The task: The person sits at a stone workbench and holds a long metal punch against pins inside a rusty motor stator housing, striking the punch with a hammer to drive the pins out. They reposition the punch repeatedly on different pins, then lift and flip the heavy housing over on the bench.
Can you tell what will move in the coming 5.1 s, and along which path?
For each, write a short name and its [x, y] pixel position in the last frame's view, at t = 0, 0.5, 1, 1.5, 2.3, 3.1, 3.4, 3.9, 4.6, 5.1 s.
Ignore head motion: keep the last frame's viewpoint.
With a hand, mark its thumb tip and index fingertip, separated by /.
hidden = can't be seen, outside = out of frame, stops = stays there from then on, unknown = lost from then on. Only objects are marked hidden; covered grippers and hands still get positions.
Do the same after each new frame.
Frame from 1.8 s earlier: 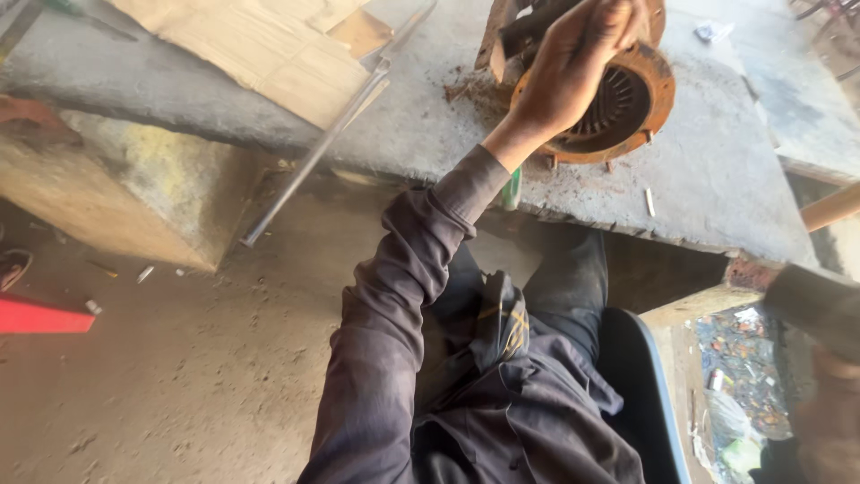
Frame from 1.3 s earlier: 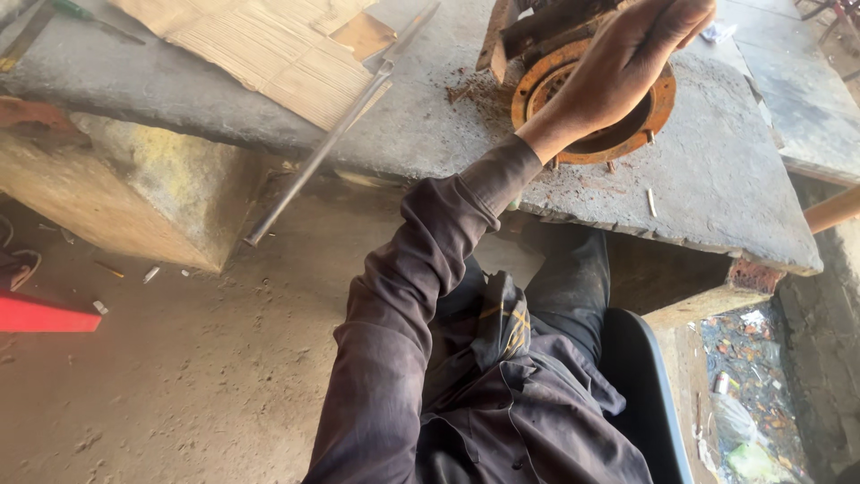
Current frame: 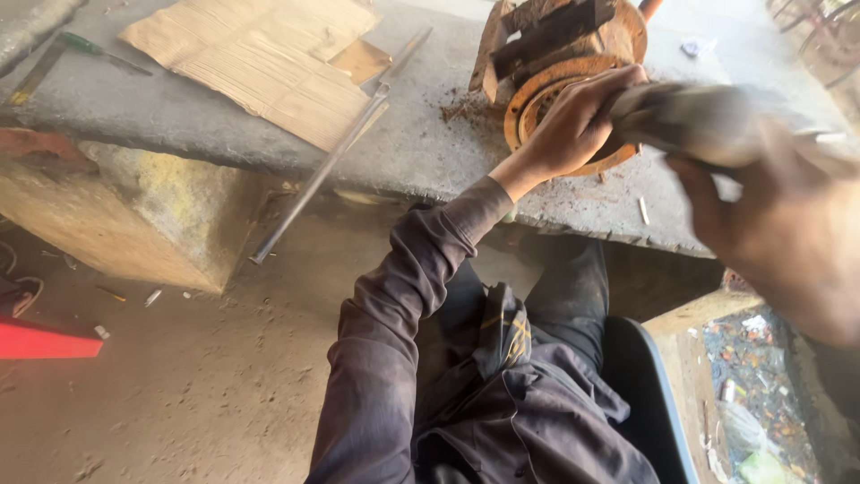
black-handled hammer: [719, 124] [784, 192] [799, 265] [569, 353] [554, 358] [557, 356] [556, 360] [557, 357] [570, 355] [622, 283]
long metal punch: [633, 103] [628, 123] [592, 154] [574, 198] [562, 197] [555, 144] [557, 149] [555, 182] [534, 151] [546, 139]
left hand: [633, 110]/[639, 102] [635, 128]/[632, 130] [616, 203]/[616, 202] [597, 260]/[589, 264] [573, 255]/[567, 261] [543, 181]/[547, 190] [540, 196]/[544, 204] [519, 244]/[528, 255] [473, 189]/[496, 188] [504, 157]/[526, 160]
right hand: [684, 167]/[709, 143] [713, 250]/[731, 222] [762, 274]/[758, 254] [567, 357]/[563, 374] [550, 361]/[547, 377] [554, 362]/[552, 379] [555, 364]/[552, 379] [555, 364]/[557, 383] [569, 358]/[569, 379] [616, 302]/[613, 298]

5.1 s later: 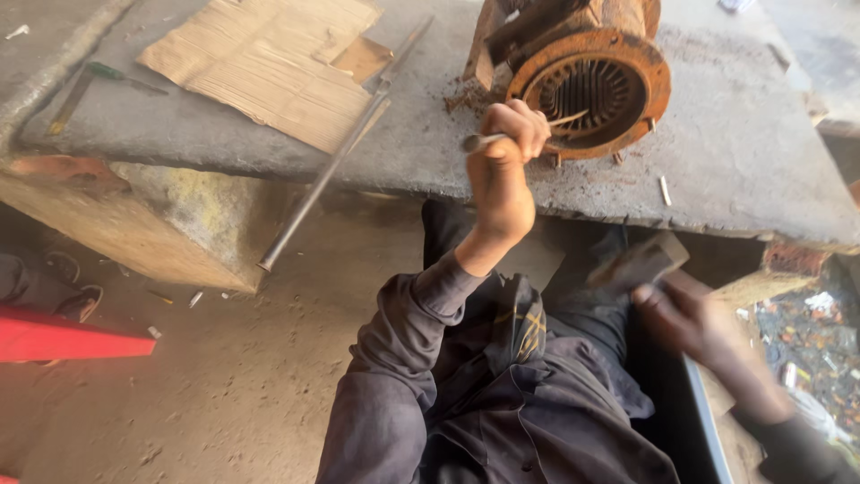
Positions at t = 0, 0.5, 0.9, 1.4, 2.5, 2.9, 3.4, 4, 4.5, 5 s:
black-handled hammer: [645, 269] [489, 159] [497, 166] [520, 99] [499, 126] [489, 131] [522, 115] [592, 22] [723, 82] [650, 333]
long metal punch: [537, 126] [490, 107] hidden hidden hidden hidden hidden hidden [555, 110] [589, 142]
left hand: [490, 150]/[521, 149] [542, 158]/[551, 142] [546, 154]/[545, 135] [524, 101]/[538, 91] [547, 115]/[552, 100] [552, 110]/[556, 104] [557, 96]/[564, 111] [565, 85]/[580, 101] [571, 118]/[572, 131] [599, 167]/[601, 179]
right hand: [638, 289]/[636, 284] [558, 174]/[576, 119] [524, 182]/[526, 85] [571, 128]/[612, 59] [541, 160]/[548, 67] [525, 161]/[538, 50] [589, 147]/[604, 75] [600, 109]/[608, 43] [664, 116]/[667, 93] [651, 352]/[657, 360]

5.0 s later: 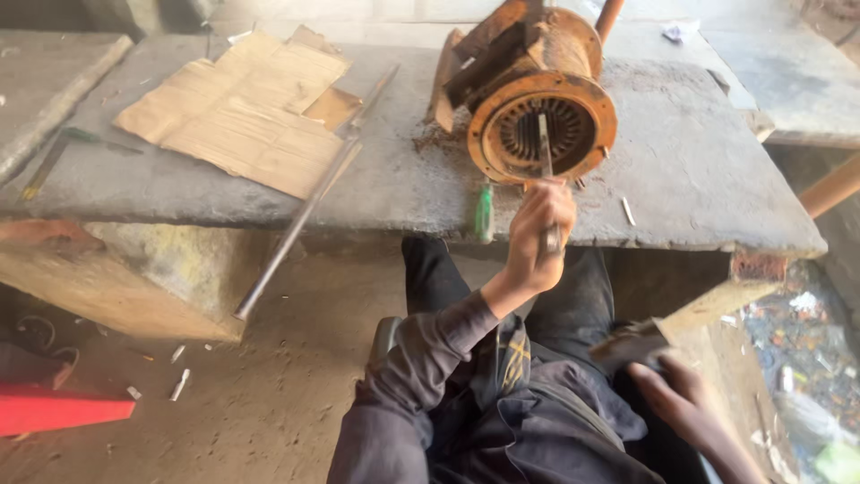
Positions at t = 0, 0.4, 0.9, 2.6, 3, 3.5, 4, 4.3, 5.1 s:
rusty motor stator housing: [535, 97] [535, 97] [535, 97] [535, 97] [535, 97] [531, 92] [545, 47] [544, 42] [540, 50]
black-handled hammer: [634, 350] [569, 344] [652, 292] [663, 186] stops
long metal punch: [547, 172] [521, 215] [378, 291] hidden [377, 89] stops
long green-handled screwdriver: [485, 206] [485, 206] [485, 206] [485, 206] [485, 206] [485, 206] [485, 206] [485, 206] [422, 225]
left hand: [559, 195]/[564, 205] [507, 271]/[507, 273] [410, 285]/[420, 290] [302, 89]/[296, 108] [326, 190]/[339, 156] [402, 109]/[439, 114] [409, 106]/[444, 101] [412, 151]/[434, 158] [416, 280]/[397, 250]
right hand: [639, 369]/[646, 376] [567, 357]/[569, 369] [646, 313]/[638, 313] [584, 260]/[597, 228] [590, 221]/[604, 201] [567, 39]/[557, 9] [535, 23]/[520, 62] [543, 15]/[523, 63] [523, 37]/[526, 67]

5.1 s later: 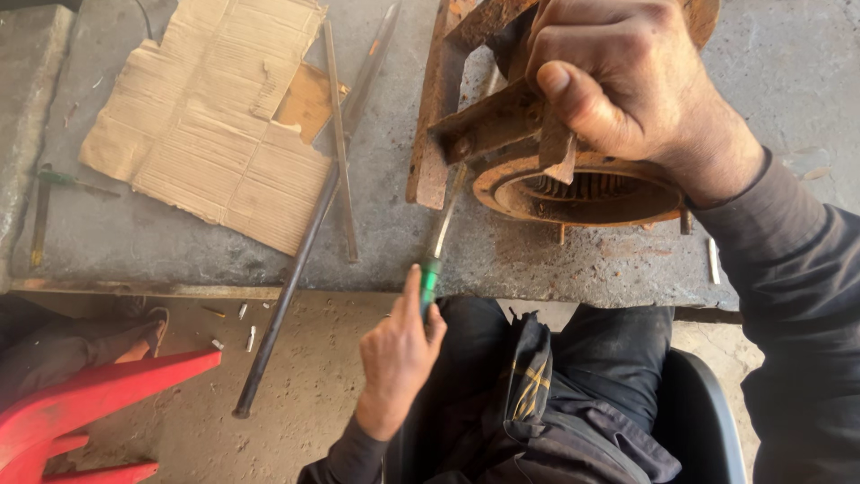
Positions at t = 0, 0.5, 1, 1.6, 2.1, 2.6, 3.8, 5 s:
rusty motor stator housing: [578, 121] [576, 120] [579, 111] [567, 87] [557, 86] [559, 98] [535, 84] [718, 106]
long green-handled screwdriver: [431, 269] [395, 238] [367, 233] [374, 221] stops
left hand: [435, 305]/[412, 268] [398, 267]/[372, 236] [373, 263]/[338, 239] [396, 177]/[382, 130] [358, 166]/[371, 137] [395, 155]/[418, 156] [368, 115]/[392, 123] [769, 62]/outside
right hand: [554, 68]/[564, 89] [556, 68]/[559, 89] [521, 85]/[535, 95] [395, 126]/[437, 109] [397, 148]/[418, 108] [382, 150]/[442, 115] [371, 78]/[406, 75] outside

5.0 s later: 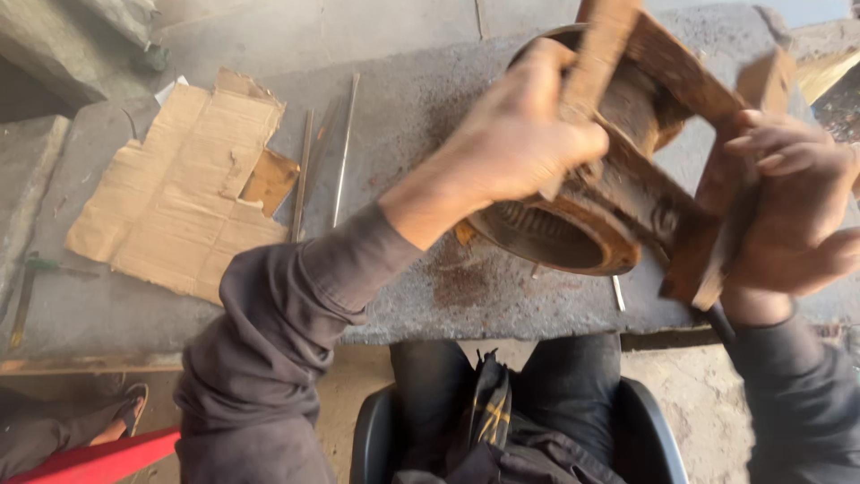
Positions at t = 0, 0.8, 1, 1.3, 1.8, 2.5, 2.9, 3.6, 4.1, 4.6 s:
rusty motor stator housing: [598, 161] [620, 177] [626, 177] [599, 166] [591, 144] [578, 6] [598, 14] [670, 28] [679, 37] [718, 35]
black-handled hammer: [719, 320] [719, 320] [719, 320] [719, 320] [719, 320] [719, 320] [719, 320] [719, 320] [627, 258] [623, 237]
left hand: [593, 134]/[573, 65] [531, 187]/[539, 161] [520, 228]/[514, 207] [496, 229]/[490, 227] [469, 164]/[469, 164] outside outside outside outside outside
right hand: [844, 222]/[752, 179] [764, 312]/[724, 247] [726, 267]/[730, 250] [761, 279]/[732, 237] [826, 182]/[777, 137] outside outside [789, 170]/[800, 140] [656, 329]/[682, 313] [677, 271]/[711, 259]

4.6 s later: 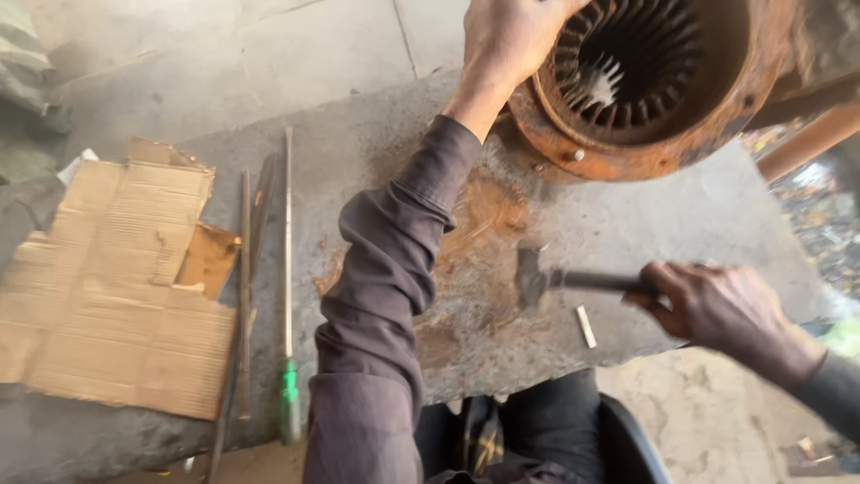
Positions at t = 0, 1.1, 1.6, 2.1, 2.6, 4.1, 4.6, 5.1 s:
rusty motor stator housing: [638, 67] [665, 74] [663, 72] [660, 69] [662, 67] [568, 164] [514, 231] [512, 238]
black-handled hammer: [585, 280] [543, 333] [587, 242] [732, 261] [678, 252] [687, 269] stops
left hand: [584, 1]/outside outside unknown
right hand: [637, 291]/[665, 275] [596, 316]/[598, 296] [618, 278]/[638, 270] [746, 314]/[764, 337] [680, 298]/[717, 304] [736, 230]/[702, 240] [577, 367]/[574, 355] [603, 443]/[577, 366]

